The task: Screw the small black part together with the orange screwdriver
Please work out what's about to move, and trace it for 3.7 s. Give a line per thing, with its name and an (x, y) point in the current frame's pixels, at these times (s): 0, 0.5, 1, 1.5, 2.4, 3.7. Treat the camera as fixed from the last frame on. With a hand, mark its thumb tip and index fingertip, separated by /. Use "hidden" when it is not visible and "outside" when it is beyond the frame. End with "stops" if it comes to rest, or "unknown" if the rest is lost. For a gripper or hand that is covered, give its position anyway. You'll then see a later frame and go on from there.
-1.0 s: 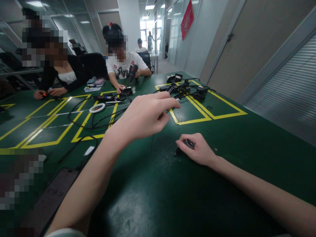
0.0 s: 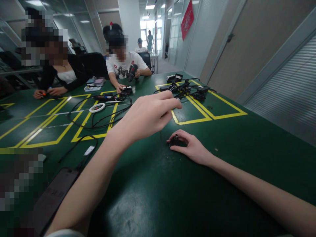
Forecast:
orange and black screwdriver: (166, 117) (169, 118) (170, 120) (173, 120) (175, 119) (172, 124)
left hand: (170, 109)/(178, 110) (177, 112)/(185, 115) (179, 116)/(186, 116) (179, 116)/(189, 113) (184, 116)/(189, 111) (179, 120)/(196, 113)
right hand: (170, 147)/(170, 141) (170, 150)/(172, 145) (168, 151)/(174, 146) (168, 151)/(174, 146) (171, 150)/(174, 146) (177, 147)/(173, 142)

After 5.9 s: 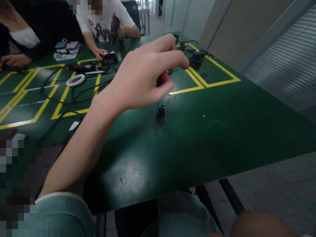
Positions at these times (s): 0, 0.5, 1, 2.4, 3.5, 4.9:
orange and black screwdriver: (161, 80) (163, 86) (159, 88) (159, 89) (162, 71) (157, 90)
left hand: (165, 82)/(184, 73) (164, 83)/(186, 77) (164, 82)/(183, 78) (168, 83)/(182, 81) (165, 79)/(186, 70) (166, 84)/(184, 80)

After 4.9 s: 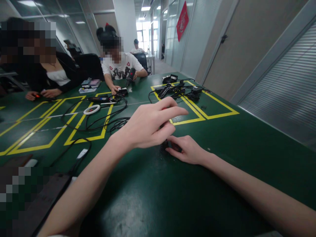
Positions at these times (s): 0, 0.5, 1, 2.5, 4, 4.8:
orange and black screwdriver: (162, 125) (164, 125) (161, 115) (163, 120) (162, 121) (164, 125)
left hand: (170, 121)/(185, 117) (172, 120)/(189, 115) (179, 113)/(174, 114) (165, 114)/(171, 111) (167, 103)/(169, 119) (175, 115)/(173, 116)

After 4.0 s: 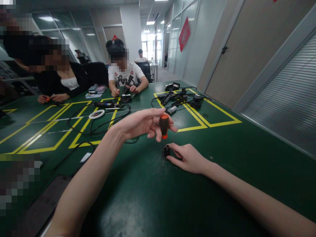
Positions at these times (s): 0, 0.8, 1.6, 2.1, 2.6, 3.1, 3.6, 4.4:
left hand: (170, 112)/(172, 126) (177, 123)/(175, 123) (177, 116)/(173, 126) (178, 117)/(177, 125) (174, 110)/(175, 125) (172, 108)/(175, 124) (174, 111)/(176, 126) (173, 108)/(173, 126)

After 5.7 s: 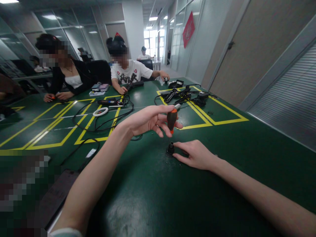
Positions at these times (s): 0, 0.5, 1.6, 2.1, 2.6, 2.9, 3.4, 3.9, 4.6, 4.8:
orange and black screwdriver: (171, 123) (168, 122) (167, 121) (167, 122) (167, 123) (167, 122) (167, 122) (167, 126) (165, 124) (164, 124)
left hand: (178, 107)/(177, 123) (175, 104)/(176, 121) (171, 102)/(174, 122) (174, 104)/(174, 124) (176, 109)/(174, 121) (172, 103)/(175, 122) (176, 108)/(174, 122) (177, 114)/(172, 121) (174, 106)/(171, 122) (167, 109)/(170, 126)
right hand: (173, 154)/(170, 148) (174, 154)/(172, 151) (174, 154)/(174, 155) (174, 155)/(175, 156) (174, 155)/(174, 156) (175, 155)/(174, 156) (175, 154)/(174, 156) (176, 151)/(168, 140) (174, 155)/(165, 145) (172, 155)/(166, 147)

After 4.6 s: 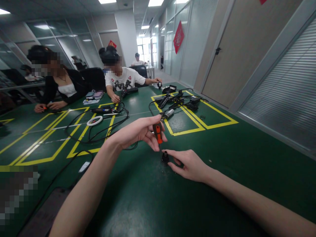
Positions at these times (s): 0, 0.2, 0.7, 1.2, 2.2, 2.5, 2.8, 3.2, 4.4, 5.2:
left hand: (165, 117)/(164, 132) (159, 119)/(163, 135) (166, 126)/(164, 133) (168, 124)/(162, 130) (166, 118)/(166, 135) (169, 127)/(165, 132) (166, 122)/(167, 138) (168, 128)/(166, 134) (165, 119)/(165, 134) (162, 115)/(166, 136)

